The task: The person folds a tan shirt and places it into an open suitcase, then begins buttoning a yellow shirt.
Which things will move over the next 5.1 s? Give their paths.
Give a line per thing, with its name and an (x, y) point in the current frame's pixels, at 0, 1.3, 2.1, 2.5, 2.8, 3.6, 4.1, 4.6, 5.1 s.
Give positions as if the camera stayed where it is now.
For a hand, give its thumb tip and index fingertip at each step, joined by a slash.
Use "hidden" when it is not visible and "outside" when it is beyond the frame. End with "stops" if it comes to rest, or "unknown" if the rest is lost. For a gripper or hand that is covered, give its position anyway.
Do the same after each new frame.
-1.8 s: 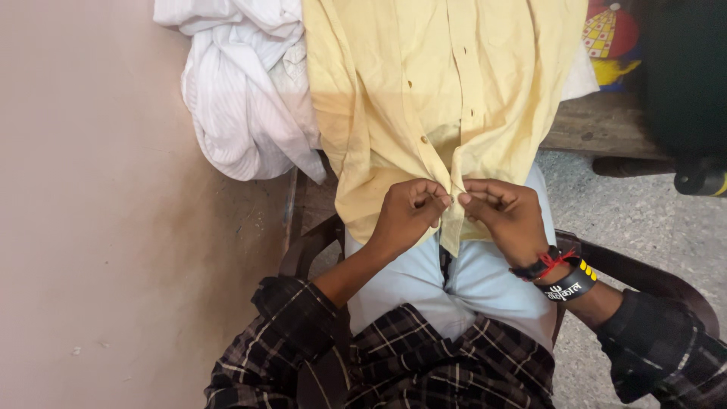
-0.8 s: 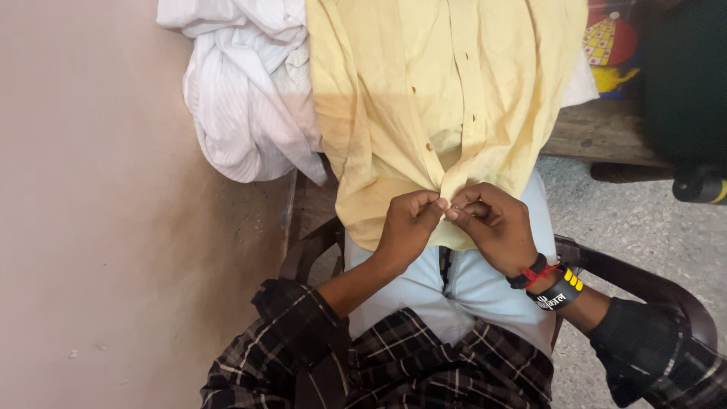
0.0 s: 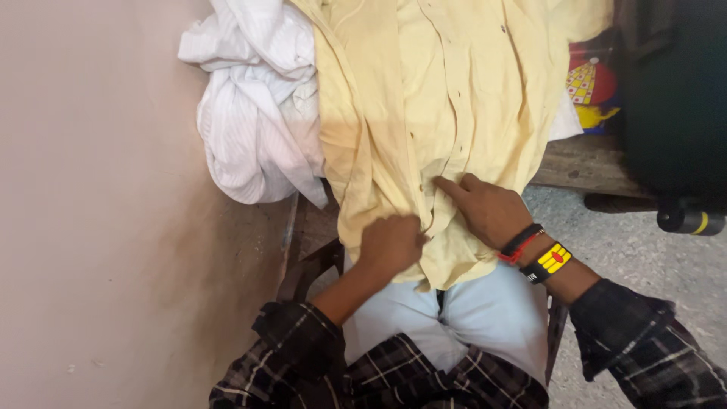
yellow button-up shirt: (437, 114) (445, 111) (445, 118) (444, 104) (440, 108) (435, 112) (435, 116) (443, 128) (448, 132)
left hand: (425, 238)/(412, 235) (442, 188)/(442, 194) (455, 198)/(454, 205) (463, 201)/(454, 202) (455, 191)/(453, 197) (440, 176)/(429, 173) (427, 159)/(424, 159) (447, 198)/(447, 199) (449, 203)/(451, 203)
right hand: (462, 204)/(438, 177) (469, 205)/(484, 190) (471, 208)/(473, 185) (466, 201)/(472, 180) (455, 199)/(468, 173) (452, 163)/(466, 152) (463, 165)/(469, 163) (463, 206)/(464, 198) (467, 206)/(464, 201)

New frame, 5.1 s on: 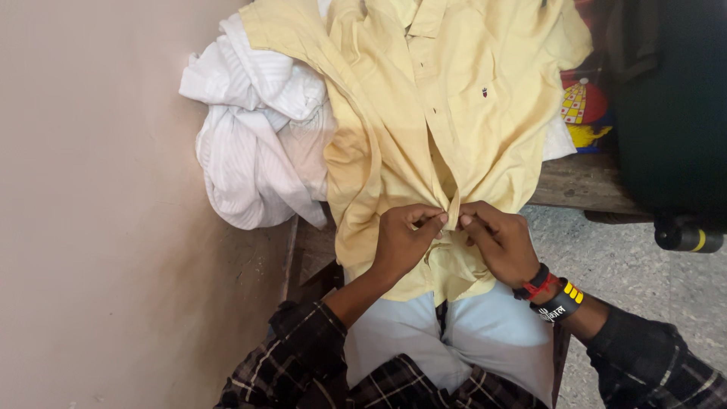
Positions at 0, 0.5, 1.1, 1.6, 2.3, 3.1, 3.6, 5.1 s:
yellow button-up shirt: (441, 148) (438, 147) (435, 143) (437, 145) (427, 144) (433, 146) (433, 144) (438, 153)
left hand: (444, 218)/(446, 217) (453, 222)/(451, 227) (447, 218)/(441, 217) (449, 219)/(446, 220) (409, 178)/(408, 163) (422, 172)/(420, 148) (426, 182)/(426, 174) (443, 203)/(439, 202)
right hand: (462, 220)/(459, 215) (454, 226)/(459, 216) (456, 219)/(454, 216) (457, 221)/(455, 220) (421, 179)/(433, 151) (470, 200)/(469, 194) (466, 200)/(464, 192) (455, 205)/(458, 197)

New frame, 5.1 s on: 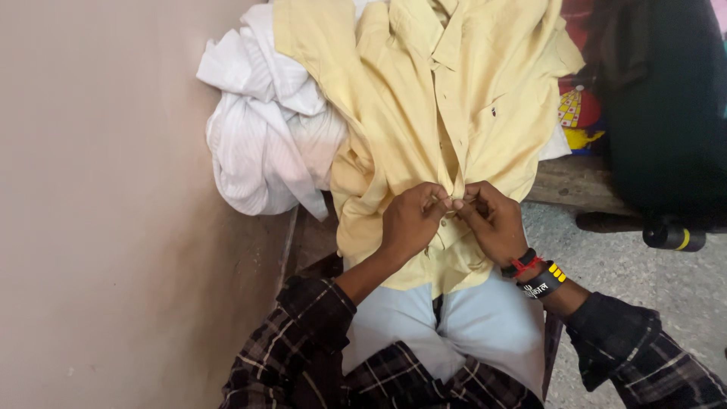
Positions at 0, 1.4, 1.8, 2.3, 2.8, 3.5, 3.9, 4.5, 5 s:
yellow button-up shirt: (443, 153) (441, 152) (448, 164) (447, 172) (445, 172) stops
left hand: (447, 202)/(442, 201) (448, 195)/(455, 201) (462, 244)/(456, 242) (452, 222)/(445, 211) (422, 209)/(422, 205) (446, 198)/(446, 199) (451, 200)/(453, 193) stops
right hand: (458, 204)/(460, 197) (460, 203)/(458, 195) (466, 201)/(472, 192) (469, 212)/(471, 196) (477, 204)/(475, 196) (481, 202)/(476, 196) (483, 199)/(477, 193) (481, 193)/(478, 184) (474, 195)/(474, 184)

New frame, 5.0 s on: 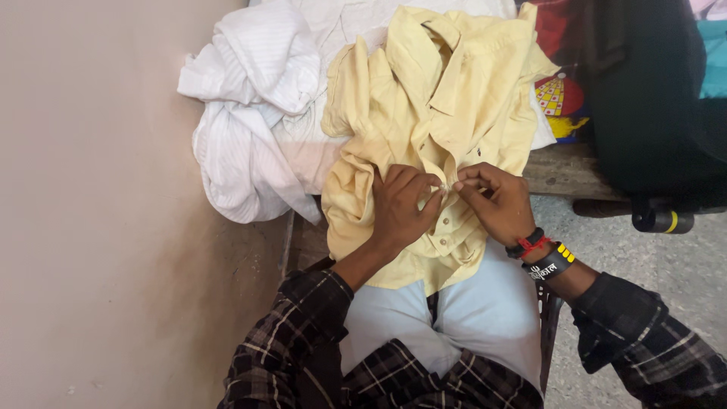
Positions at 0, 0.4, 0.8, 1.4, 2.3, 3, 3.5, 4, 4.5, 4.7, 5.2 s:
left hand: (441, 195)/(437, 187) (442, 197)/(441, 189) (446, 201)/(443, 190) (440, 198)/(437, 189) (438, 189)/(444, 187) (436, 196)/(427, 188) (439, 192)/(425, 173) (437, 190)/(420, 183) (434, 195)/(430, 191) stops
right hand: (459, 188)/(459, 177) (462, 191)/(453, 183) (456, 200)/(457, 188) (448, 200)/(455, 189) (439, 209)/(451, 181) (455, 197)/(456, 180) (452, 194)/(456, 182) (450, 197)/(449, 185) (451, 202)/(448, 192) (448, 202)/(448, 191) (442, 201)/(444, 192)

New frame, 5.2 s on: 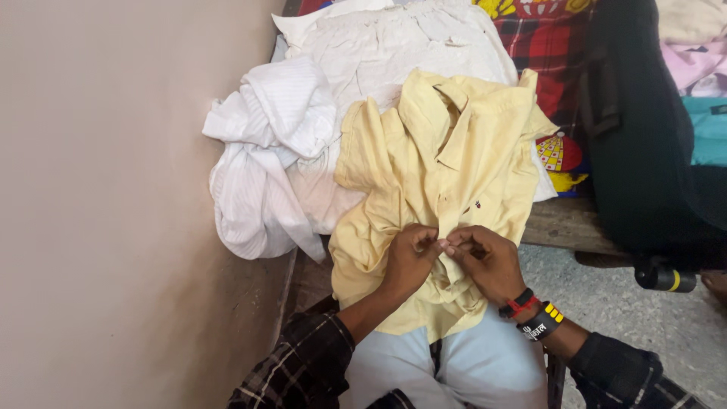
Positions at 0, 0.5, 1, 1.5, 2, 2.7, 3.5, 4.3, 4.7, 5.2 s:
left hand: (445, 243)/(439, 239) (441, 240)/(436, 238) (442, 237)/(437, 235) (445, 234)/(447, 236) (445, 239)/(441, 237) (427, 209)/(420, 204) (423, 207)/(425, 201) (443, 225)/(446, 220) (448, 232)/(448, 226) (450, 234)/(445, 221)
right hand: (448, 248)/(450, 240) (447, 248)/(449, 240) (449, 249)/(450, 239) (456, 244)/(454, 235) (458, 244)/(456, 238) (444, 217)/(452, 211) (470, 223)/(471, 222) (469, 227)/(461, 221) (458, 235)/(461, 228) (453, 241)/(461, 221)

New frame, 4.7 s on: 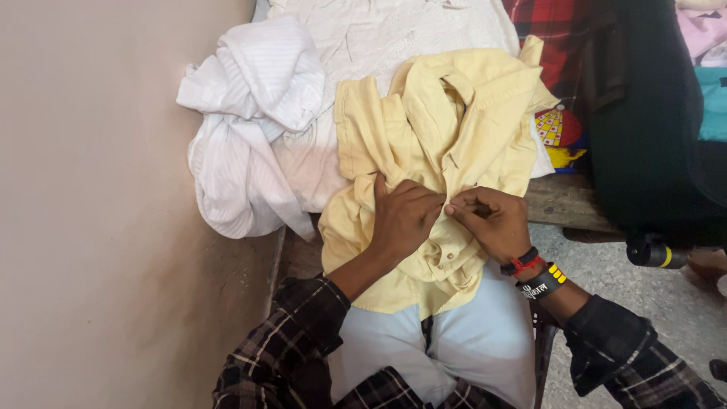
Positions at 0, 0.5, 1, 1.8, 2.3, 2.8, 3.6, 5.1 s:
right hand: (452, 208)/(455, 201) (447, 215)/(456, 194) (447, 216)/(449, 184) (452, 204)/(454, 189) (447, 206)/(452, 192) (444, 210)/(453, 193) (444, 215)/(444, 202) (447, 211)/(449, 197)

